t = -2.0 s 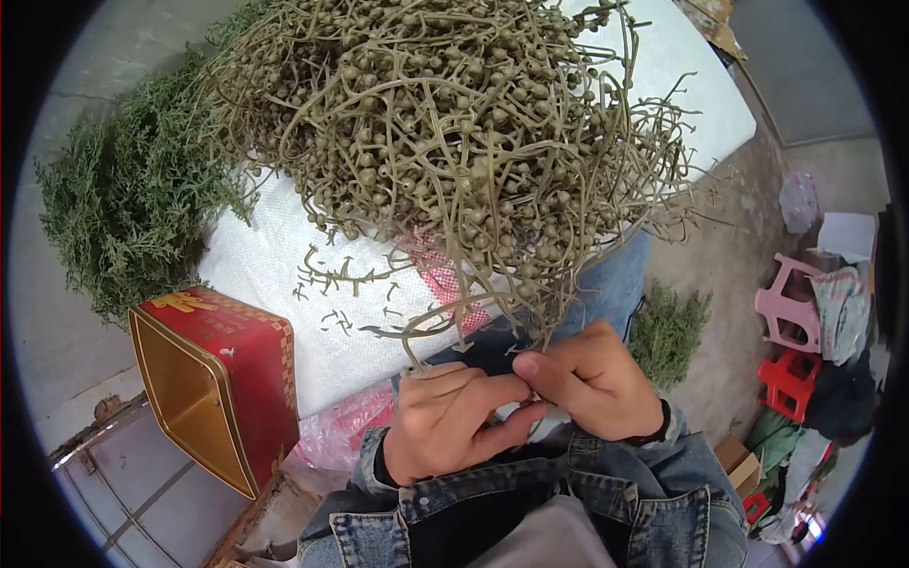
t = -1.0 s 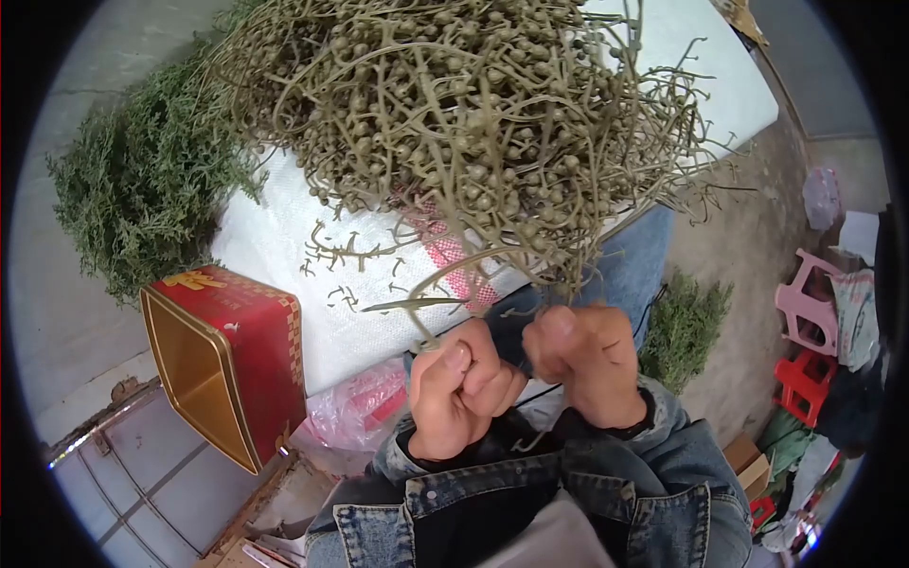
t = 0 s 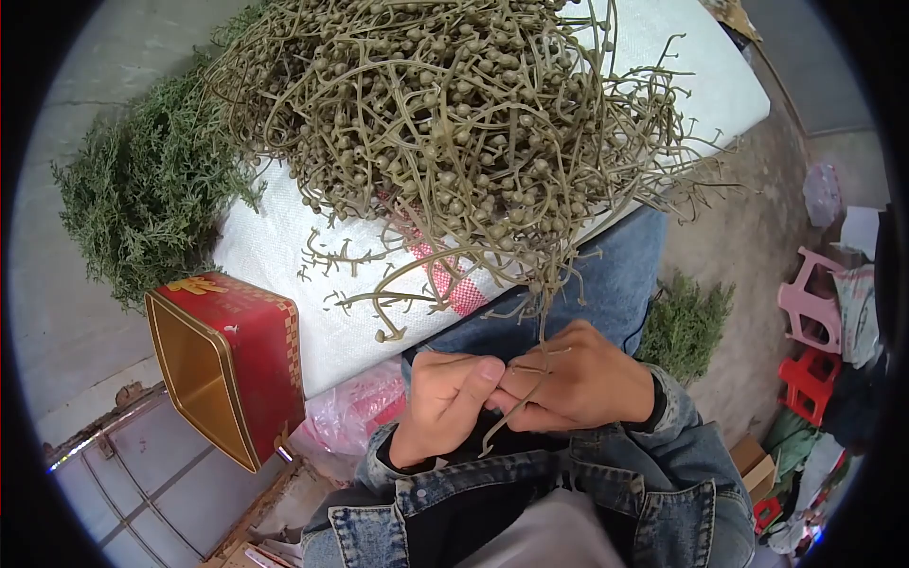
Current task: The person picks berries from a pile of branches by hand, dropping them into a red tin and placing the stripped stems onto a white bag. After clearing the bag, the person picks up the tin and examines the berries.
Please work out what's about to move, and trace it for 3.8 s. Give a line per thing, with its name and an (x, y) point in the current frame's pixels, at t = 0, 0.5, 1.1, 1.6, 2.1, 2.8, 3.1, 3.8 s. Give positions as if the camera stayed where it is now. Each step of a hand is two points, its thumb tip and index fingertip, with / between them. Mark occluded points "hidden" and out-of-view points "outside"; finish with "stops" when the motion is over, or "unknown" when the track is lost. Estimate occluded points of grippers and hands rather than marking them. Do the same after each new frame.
thin berry branch: (541, 362) (542, 360) (545, 360) (560, 355) (571, 353) (578, 361) (583, 351) (588, 345)
left hand: (498, 364)/(501, 384) (518, 375)/(512, 355) (518, 360)/(517, 355) (517, 353)/(513, 338) (523, 343)/(515, 334) (523, 336)/(532, 367) (521, 347)/(521, 321) (516, 363)/(517, 350)
right hand: (507, 402)/(510, 388) (535, 378)/(528, 379) (536, 375)/(551, 380) (536, 361)/(541, 367) (535, 353)/(542, 361) (541, 370)/(547, 356) (542, 355)/(550, 343) (534, 364)/(547, 369)

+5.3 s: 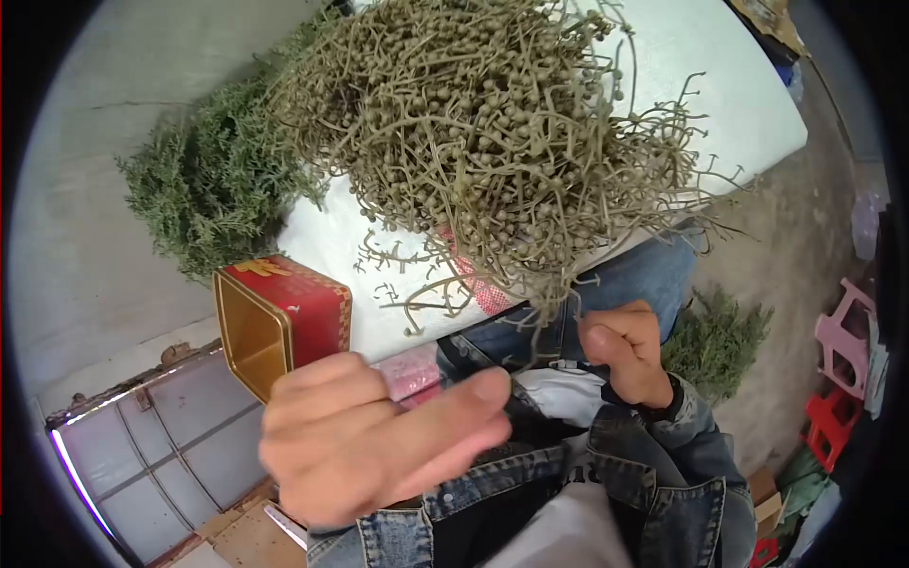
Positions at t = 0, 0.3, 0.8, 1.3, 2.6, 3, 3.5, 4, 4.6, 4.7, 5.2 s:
thin berry branch: (537, 341) (537, 341) (520, 321) (467, 322) (508, 317) (502, 327) (515, 332) (497, 317) (559, 310) (559, 310) (546, 316)
left hand: (500, 435)/(481, 384) (532, 313)/(556, 268) (467, 327)/(472, 301) (466, 350)/(460, 344) (484, 324)/(480, 353) (446, 352)/(469, 384) (481, 314)/(487, 366) (445, 317)/(459, 359) (505, 278)/(497, 238) (521, 281)/(521, 244) (493, 331)/(506, 339)
right hand: (592, 328)/(611, 356) (615, 314)/(632, 348) (585, 330)/(614, 357) (463, 358)/(491, 369) (485, 359)/(505, 364) (489, 355)/(511, 364) (502, 356)/(509, 361) (565, 373)/(559, 386) (574, 347)/(587, 379) (557, 360)/(582, 384) (532, 351)/(550, 375)

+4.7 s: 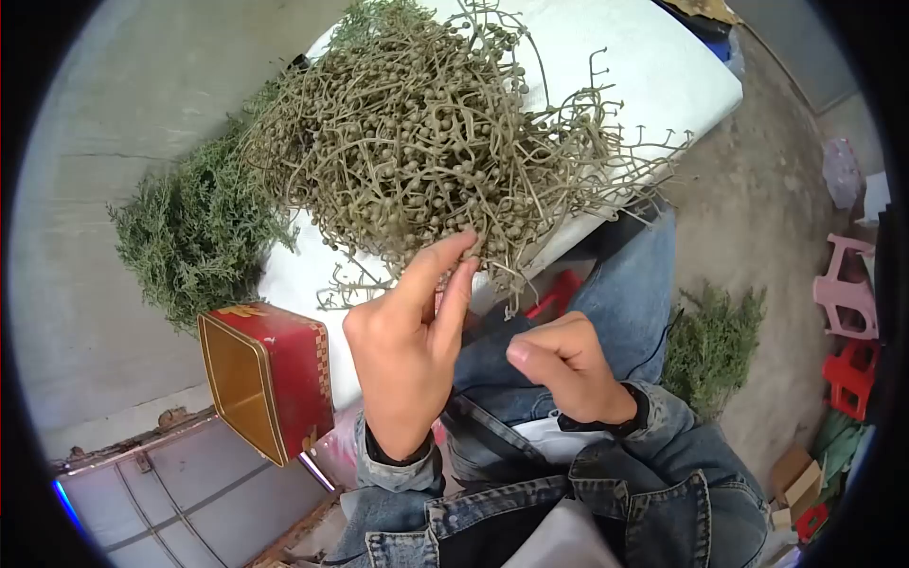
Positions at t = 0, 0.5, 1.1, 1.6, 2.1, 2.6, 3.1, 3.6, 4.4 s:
thin berry branch: (511, 291) (496, 302) (495, 296) (504, 305) (506, 309) (521, 297) (516, 302) (519, 304) (538, 302)
left hand: (463, 269)/(457, 234) (442, 321)/(460, 331) (482, 330)/(466, 313) (466, 297)/(480, 315) (481, 343)/(490, 348) (507, 299)/(512, 332) (457, 308)/(472, 355) (455, 338)/(450, 370) (511, 284)/(524, 337)
right hand: (518, 347)/(553, 373) (483, 333)/(513, 364) (477, 318)/(493, 344) (506, 323)/(528, 356) (510, 328)/(524, 355) (512, 326)/(508, 334) (529, 319)/(547, 356) (519, 328)/(541, 346) (523, 338)/(541, 343)

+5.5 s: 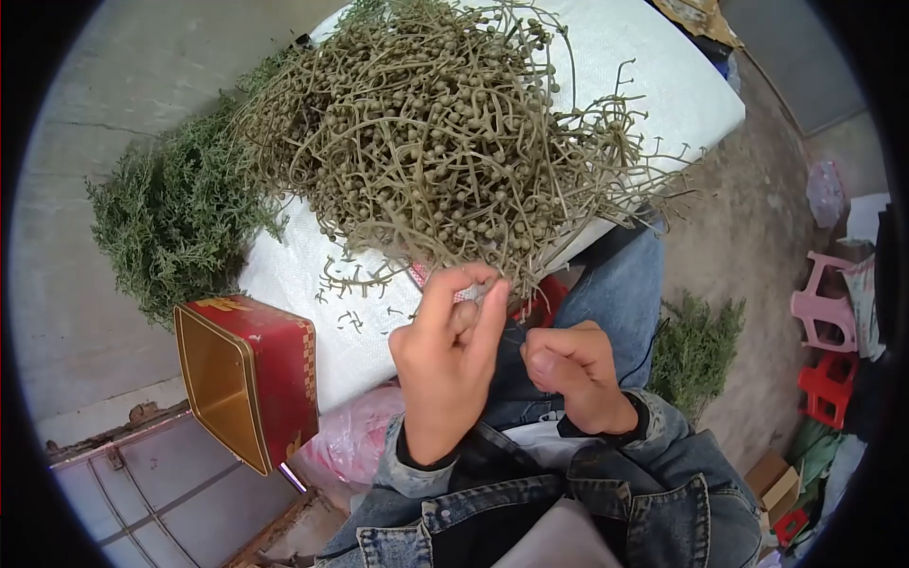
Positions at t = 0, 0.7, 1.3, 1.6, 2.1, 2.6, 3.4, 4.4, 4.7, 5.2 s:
thin berry branch: (511, 284) (483, 296) (492, 290) (484, 301) (478, 293) (472, 308) hidden hidden hidden hidden
left hand: (495, 289)/(481, 274) (484, 328)/(487, 346) (439, 298)/(450, 346) (468, 315)/(481, 351) (480, 310)/(495, 346) (439, 336)/(483, 362) (158, 432)/(179, 435) (172, 432)/(187, 426) (169, 457)/(185, 457) (180, 477)/(208, 477)
right hand: (537, 355)/(548, 382) (486, 297)/(510, 347) (538, 319)/(555, 363) (515, 292)/(529, 354) (502, 285)/(496, 337) (528, 269)/(529, 334) (122, 351)/(155, 392) (150, 361)/(182, 396) (155, 400)/(190, 423) (179, 434)/(166, 426)

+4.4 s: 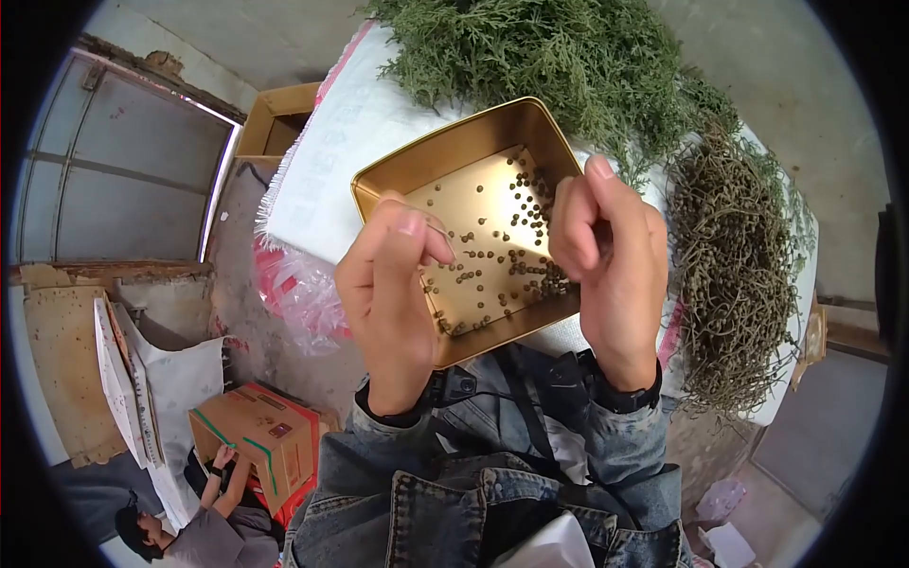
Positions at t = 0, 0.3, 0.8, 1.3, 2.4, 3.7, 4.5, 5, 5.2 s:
left hand: (414, 221)/(452, 245) (333, 237)/(386, 277) (383, 326)/(428, 357) (619, 417)/(608, 428) (616, 421)/(624, 419) (629, 424)/(614, 429) (622, 426)/(620, 420) (625, 427)/(613, 431) (625, 431)/(616, 444)
right hand: (598, 169)/(582, 260) (553, 209)/(534, 287) (528, 296)/(513, 256) (633, 431)/(647, 420) (630, 428)/(643, 425) (632, 430)/(645, 431) (625, 428)/(634, 424) (636, 424)/(641, 421) (634, 429)/(640, 426)

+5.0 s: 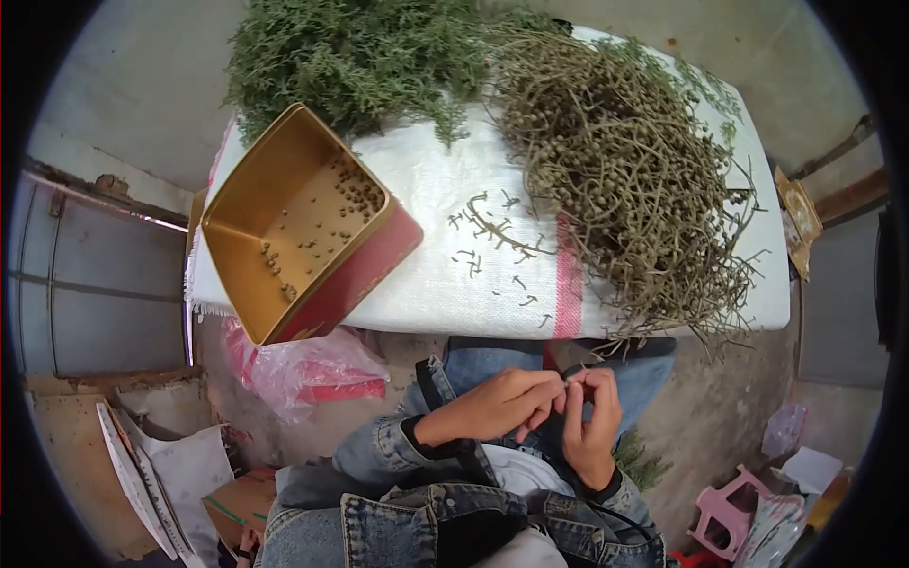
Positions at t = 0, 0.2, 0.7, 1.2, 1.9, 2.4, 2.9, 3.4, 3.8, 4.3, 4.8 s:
left hand: (560, 390)/(551, 400) (552, 393)/(552, 413) (524, 403)/(526, 404) (524, 436)/(527, 422) (249, 280)/(249, 288) (264, 287)/(256, 271) (271, 282)/(276, 298) (278, 276)/(279, 295) (269, 272)/(276, 281) (284, 270)/(289, 277) (285, 261)/(282, 280)
right hand: (576, 383)/(580, 376) (570, 388)/(575, 382) (546, 400)/(547, 396) (562, 416)/(562, 409) (532, 351)/(548, 340) (534, 400)/(554, 387) (541, 352)/(550, 337) (503, 372)/(513, 365) (519, 389)/(520, 389) (501, 469)/(517, 471) (507, 401)/(517, 404)

